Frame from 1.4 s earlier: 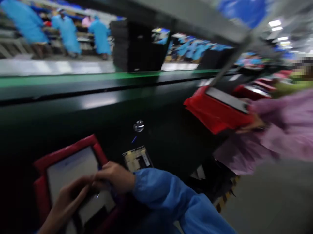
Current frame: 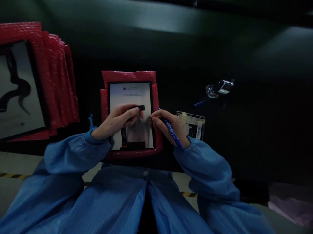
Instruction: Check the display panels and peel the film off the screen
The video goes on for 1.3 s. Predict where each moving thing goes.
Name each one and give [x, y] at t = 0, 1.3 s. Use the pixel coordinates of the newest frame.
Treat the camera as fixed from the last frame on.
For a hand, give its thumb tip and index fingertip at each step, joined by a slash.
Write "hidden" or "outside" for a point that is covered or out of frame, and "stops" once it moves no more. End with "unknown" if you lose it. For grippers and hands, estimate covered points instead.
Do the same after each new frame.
left hand: [140, 108]/[142, 118] [146, 120]/[144, 128]

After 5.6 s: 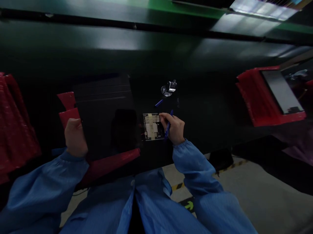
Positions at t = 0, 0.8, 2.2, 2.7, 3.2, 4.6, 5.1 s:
tablet display panel with black flex cable: [107, 118] [111, 119] [125, 125] hidden hidden [126, 143] [126, 136]
blue marker pen: [169, 125] [126, 144] [175, 131] [167, 117] [168, 112] [156, 107] [155, 106]
clear protective film: hidden hidden [116, 131] [136, 132] [119, 110] [96, 106] [105, 111]
left hand: [78, 118]/[85, 115] [84, 120]/[101, 111] [95, 126]/[93, 130] unknown
right hand: [162, 117]/[159, 115] [114, 128]/[110, 123] [157, 144]/[160, 144] [146, 106]/[151, 112] [146, 108]/[158, 96] [144, 99]/[143, 88] [144, 99]/[143, 90]

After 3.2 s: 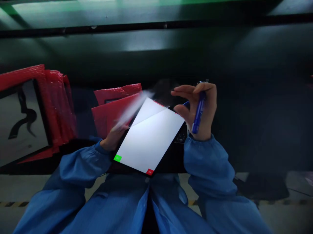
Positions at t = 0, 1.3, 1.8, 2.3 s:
tablet display panel with black flex cable: hidden [145, 140] [146, 134] [146, 129]
blue marker pen: [199, 113] [181, 108] [181, 106] [194, 107]
clear protective film: [144, 107] [123, 102] [130, 107] [155, 119]
right hand: [173, 106]/[187, 95] [170, 98]/[169, 87] [170, 98]/[169, 89] [184, 90]/[179, 91]

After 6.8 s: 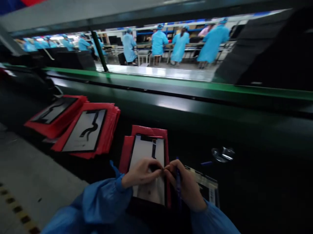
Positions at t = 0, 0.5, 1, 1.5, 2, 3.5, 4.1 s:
blue marker pen: [179, 185] [175, 188] [181, 190] [176, 189] [174, 180] [181, 181] [181, 182]
left hand: [162, 170]/[163, 171] [161, 171]/[159, 173] [145, 154]/[148, 153] [85, 135]/[92, 130] [125, 165]/[124, 162] [135, 161]/[133, 157] [125, 160]/[123, 165]
right hand: [166, 169]/[172, 173] [165, 172]/[167, 172] [169, 169]/[171, 170] [161, 174]/[164, 174] [164, 168]/[164, 166] [172, 165]/[173, 163] [171, 166]/[171, 164]

